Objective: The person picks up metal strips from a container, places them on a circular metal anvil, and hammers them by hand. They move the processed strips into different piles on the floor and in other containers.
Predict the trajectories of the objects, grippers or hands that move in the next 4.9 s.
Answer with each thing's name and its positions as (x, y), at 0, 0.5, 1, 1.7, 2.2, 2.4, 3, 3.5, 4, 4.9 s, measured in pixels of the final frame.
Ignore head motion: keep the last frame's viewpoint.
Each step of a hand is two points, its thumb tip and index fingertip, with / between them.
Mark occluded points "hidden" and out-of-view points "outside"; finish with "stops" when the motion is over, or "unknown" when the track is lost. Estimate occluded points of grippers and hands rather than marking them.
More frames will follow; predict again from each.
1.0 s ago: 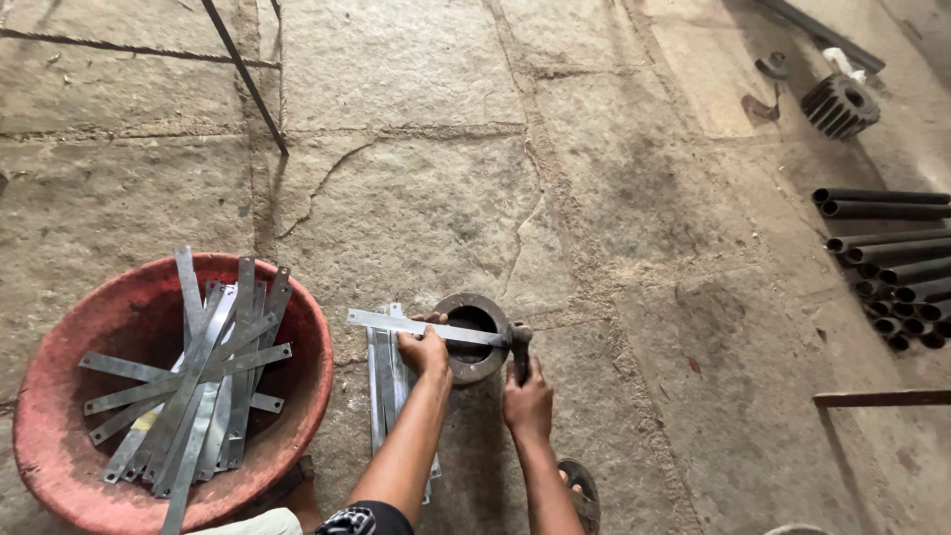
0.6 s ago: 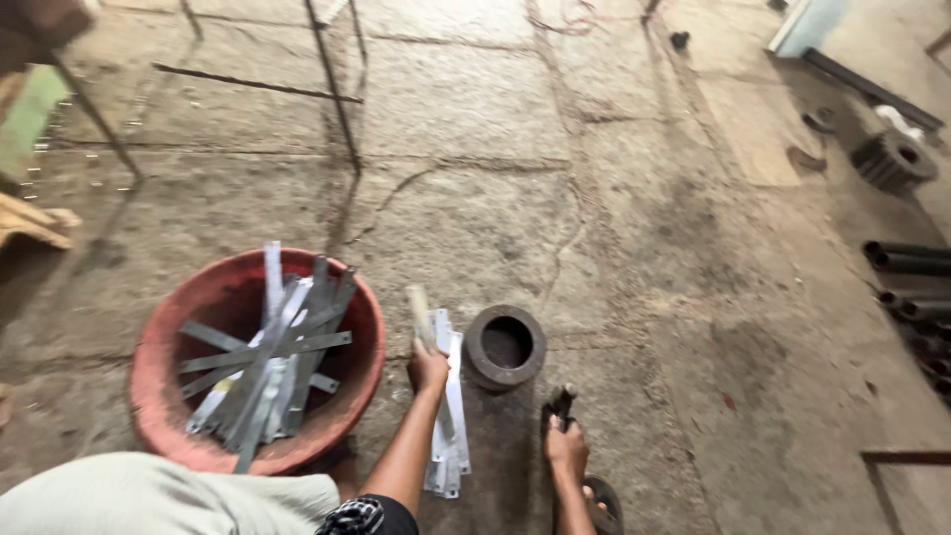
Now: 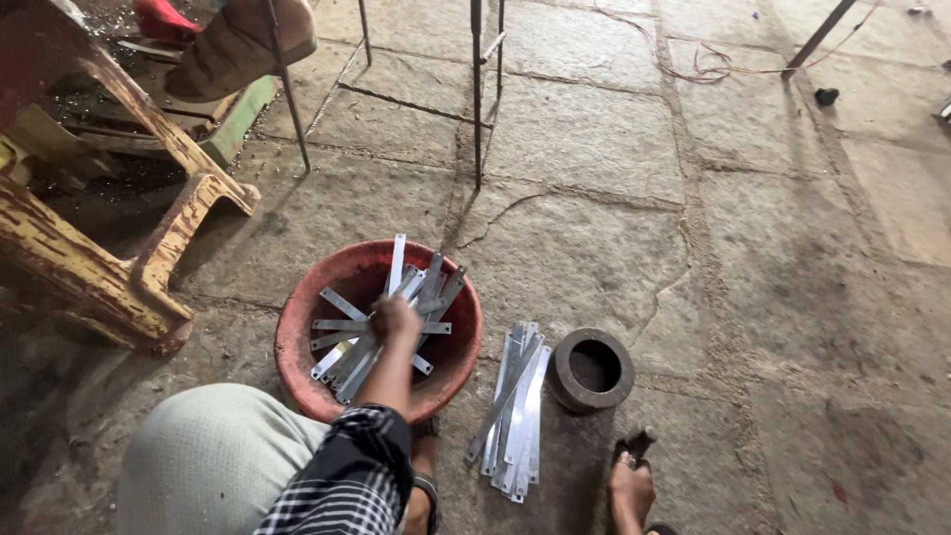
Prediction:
ball-peen hammer: (630, 467) (629, 465) (622, 464) (664, 395) (629, 398) (662, 405) (648, 404) (622, 383) (635, 463) (640, 471)
flat metal strip: (383, 325) (390, 301) (546, 367) (542, 372) (545, 376) (552, 370) (543, 335) (540, 330) (519, 398) hidden
left hand: (402, 298)/(401, 308) (403, 310)/(399, 306) (562, 368)/(543, 362) (558, 374)/(533, 365) (560, 375)/(534, 367) (562, 368)/(547, 371) (565, 342)/(557, 353) (563, 336)/(554, 347) (527, 403)/(515, 395) (371, 324)/(371, 323)
right hand: (624, 447)/(632, 459) (625, 447)/(632, 459) (621, 454)/(626, 461) (653, 381)/(658, 378) (632, 385)/(638, 392) (655, 388)/(651, 408) (647, 383)/(643, 388) (618, 381)/(624, 387) (632, 446)/(640, 462) (638, 446)/(642, 466)

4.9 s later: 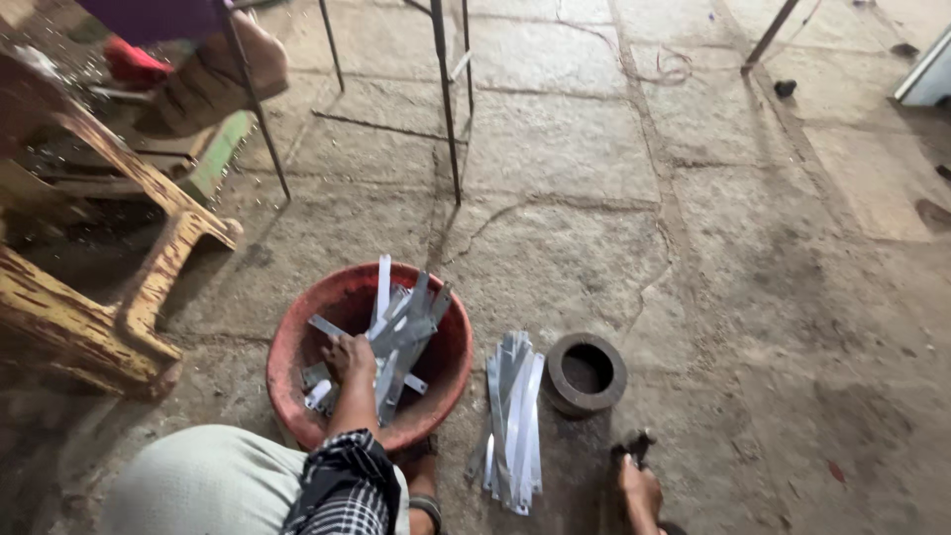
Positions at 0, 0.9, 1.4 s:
flat metal strip: (367, 351) (385, 341) (453, 320)
left hand: (360, 345)/(360, 344) (370, 334)/(371, 335) (446, 318)/(447, 315)
right hand: (625, 442)/(632, 463) (640, 461)/(645, 477) (633, 460)/(639, 476)

